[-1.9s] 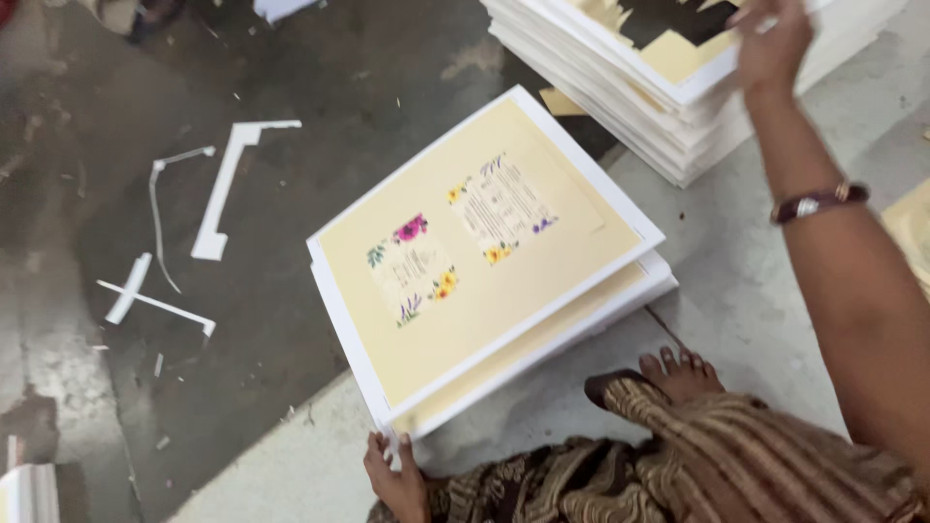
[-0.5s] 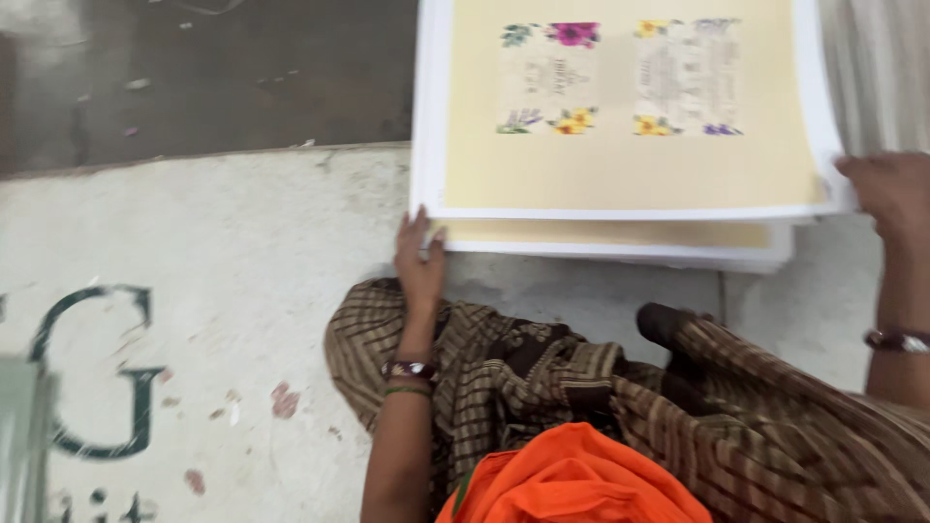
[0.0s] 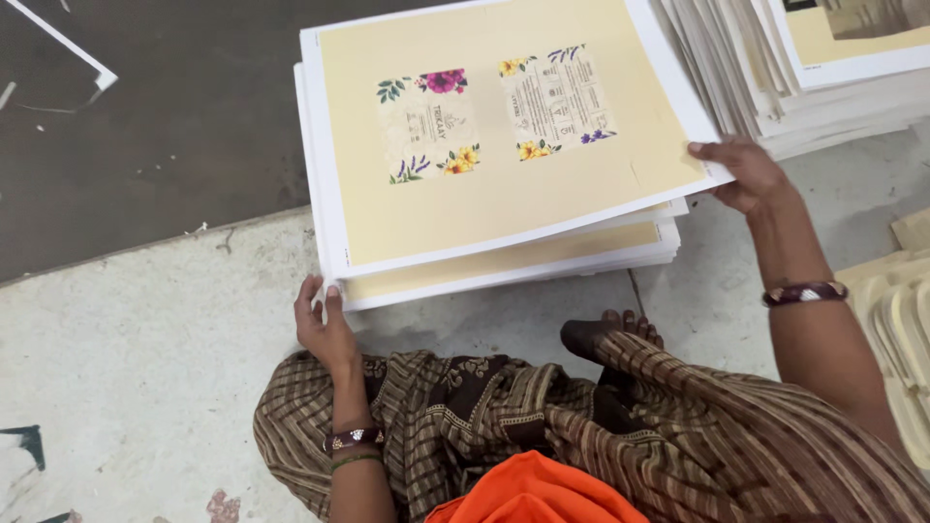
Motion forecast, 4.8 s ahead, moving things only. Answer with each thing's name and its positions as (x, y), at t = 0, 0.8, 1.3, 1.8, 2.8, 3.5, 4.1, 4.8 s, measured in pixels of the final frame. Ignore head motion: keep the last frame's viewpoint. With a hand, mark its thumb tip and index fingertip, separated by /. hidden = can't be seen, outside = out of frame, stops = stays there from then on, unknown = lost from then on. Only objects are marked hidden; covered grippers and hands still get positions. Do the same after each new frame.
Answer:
bundle of floral printed die-cut box blanks: (501, 123) (482, 176) (480, 171) (468, 202) (494, 178) (512, 212) (544, 227) (541, 214)
left hand: (332, 291)/(312, 278) (386, 300)/(410, 291) (487, 286)/(492, 280) (459, 313)/(465, 304) (307, 203)/(315, 187) (348, 277)/(351, 241) (369, 377)/(392, 329) (318, 311)/(351, 228)
right hand: (696, 146)/(685, 145) (647, 283)/(633, 292) (629, 279)/(617, 286) (636, 337)/(629, 330) (523, 245)/(513, 205) (289, 137)/(327, 98) (323, 186)/(405, 153) (399, 249)/(414, 184)

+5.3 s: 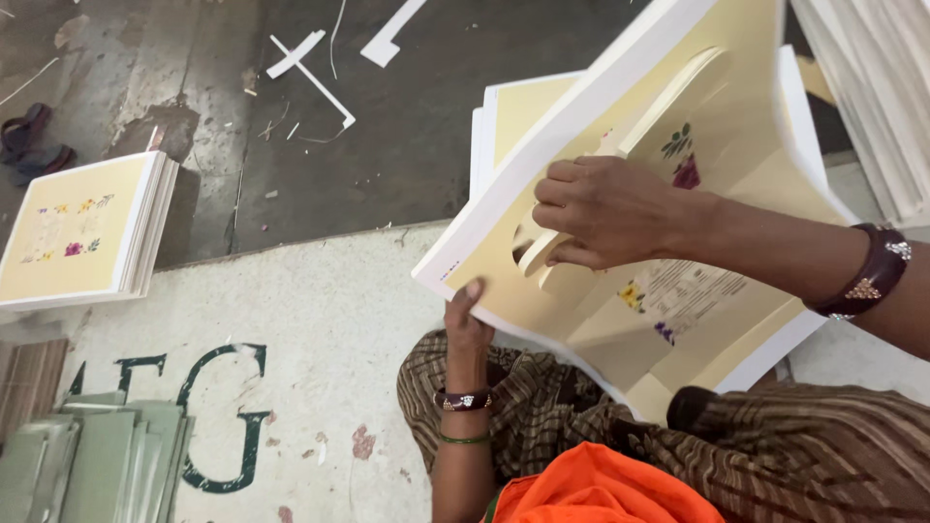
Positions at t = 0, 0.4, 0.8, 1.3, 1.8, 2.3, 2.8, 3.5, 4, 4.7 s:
bundle of floral printed die-cut box blanks: (676, 232) (691, 236) (706, 254) (661, 245) (648, 245) (616, 262) (625, 288) (594, 284) (592, 300) (557, 310)
bundle of white-edged cream cardboard offcut frames: hidden hidden hidden hidden hidden hidden (633, 230) (605, 267) (600, 278) (558, 287)
left hand: (475, 282)/(488, 249) (470, 217)/(469, 212) (476, 195)/(476, 191) (493, 173)/(484, 156) (568, 173)/(563, 161) (543, 206)/(538, 192) (572, 300)/(589, 259) (500, 275)/(495, 268) (473, 356)/(489, 327) (435, 348)/(430, 330)
right hand: (550, 263)/(571, 222) (571, 262)/(580, 232) (582, 311)/(584, 281) (495, 248)/(487, 239) (496, 294)/(485, 271) (567, 123)/(595, 103) (551, 64)/(600, 87) (692, 173)/(708, 192) (656, 182)/(676, 192) (720, 247)/(764, 239)

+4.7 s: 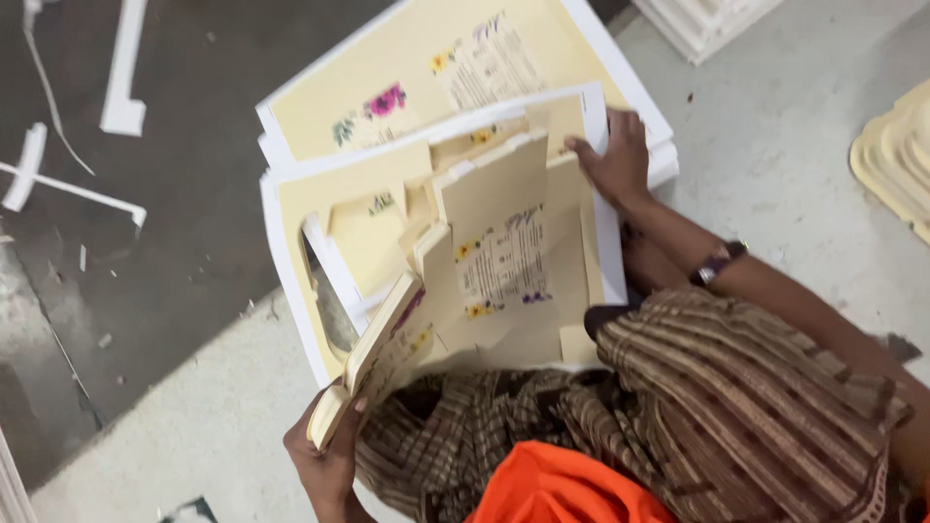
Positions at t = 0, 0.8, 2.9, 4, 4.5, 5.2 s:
bundle of floral printed die-cut box blanks: (458, 291) (449, 329) (298, 311) (314, 213) outside outside
left hand: (360, 405)/(345, 390) (367, 429)/(345, 409) (255, 444)/(218, 433) (288, 336)/(248, 323) (628, 176)/(624, 157) outside

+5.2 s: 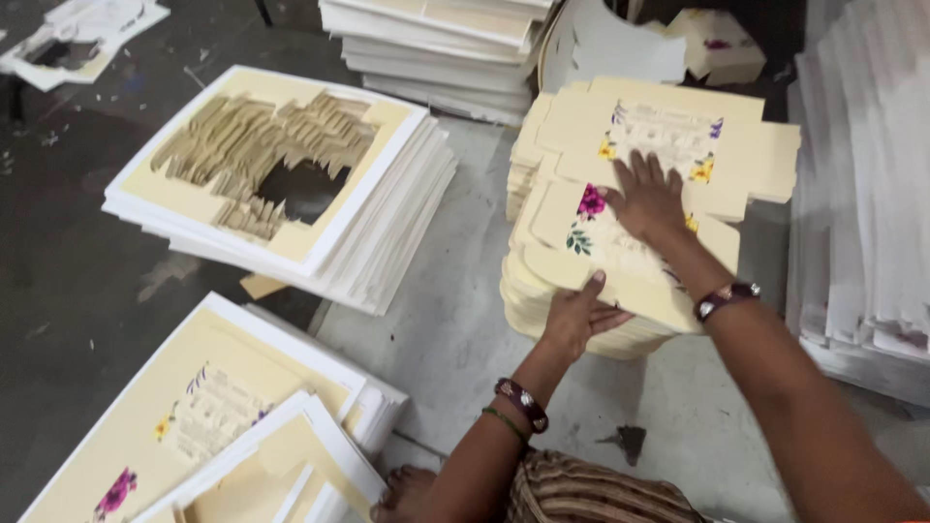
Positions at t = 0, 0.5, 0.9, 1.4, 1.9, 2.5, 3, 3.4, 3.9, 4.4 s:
bundle of floral printed die-cut box blanks: (647, 196) (638, 188) (629, 176) (544, 225) stops
bundle of white-edged cream cardboard offcut frames: (283, 487) (283, 487) (283, 487) outside outside outside outside outside outside (55, 471)
left hand: (602, 272)/(609, 283) (585, 273)/(594, 285) (584, 271)/(592, 300) (312, 463)/(325, 444) outside outside outside outside outside outside
right hand: (600, 187)/(617, 153) (729, 179)/(765, 167) (712, 178)/(777, 170) (516, 324)/(526, 283) (376, 390)/(379, 369) (393, 390)/(391, 379) (368, 453)/(354, 439) (270, 419)/(268, 416) (260, 323)/(247, 304) (277, 310)/(265, 284)

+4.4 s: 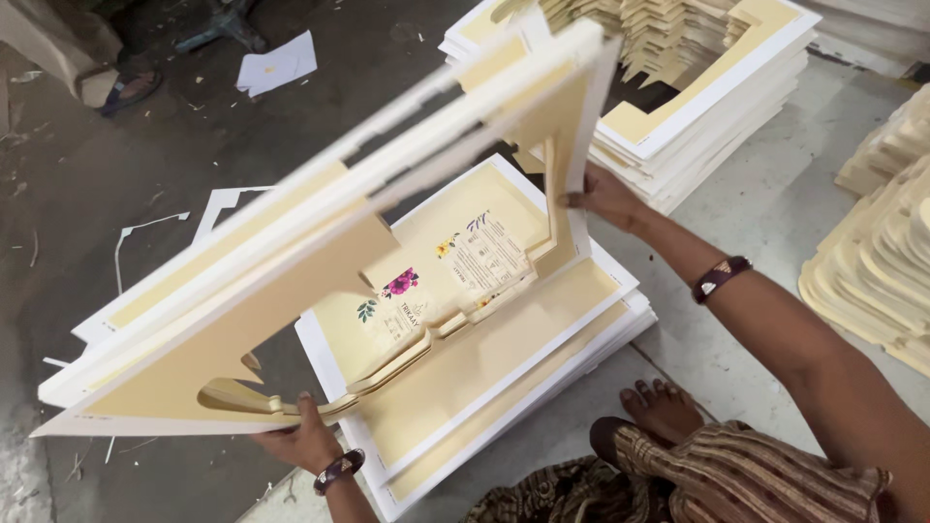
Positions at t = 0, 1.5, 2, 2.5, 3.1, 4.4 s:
bundle of white-edged cream cardboard offcut frames: (385, 254) (538, 52) (638, 37) (647, 45) (679, 126) hidden
bundle of white-edged floral printed sheets: (443, 288) (443, 288) (443, 288) (443, 288) (455, 297) (449, 343)
left hand: (302, 390)/(256, 402) (333, 100)/(263, 66) (493, 80)/(466, 2) (379, 414)/(350, 406) (375, 470)/(368, 462) (503, 452)/(521, 424)
right hand: (560, 198)/(552, 171) (741, 151)/(743, 133) (718, 107)/(721, 105) (724, 106)/(731, 101) (644, 267)/(651, 262) (622, 394)/(610, 387)

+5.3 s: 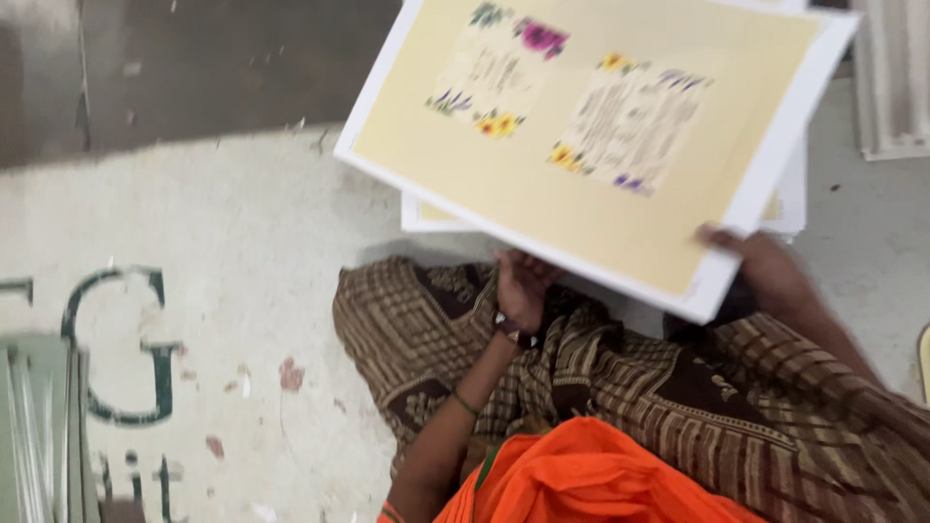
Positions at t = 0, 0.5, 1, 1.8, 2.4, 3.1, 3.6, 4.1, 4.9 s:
bundle of white-edged floral printed sheets: (574, 105) (557, 91) (546, 112) (643, 155) (641, 187) (609, 220) (691, 74) (640, 82) (651, 70)
left hand: (499, 245)/(537, 238) (527, 246)/(550, 236) (559, 252)/(568, 238) (442, 199)/(422, 191) (444, 264)/(436, 254) (432, 209)/(430, 204) (393, 131)/(389, 111) (391, 103)/(380, 68) (407, 41)/(404, 18)
right hand: (702, 232)/(697, 241) (718, 202)/(708, 203) (666, 245)/(644, 249) (818, 224)/(807, 232) (835, 235)/(827, 235) (783, 232)/(782, 221) outside outside outside

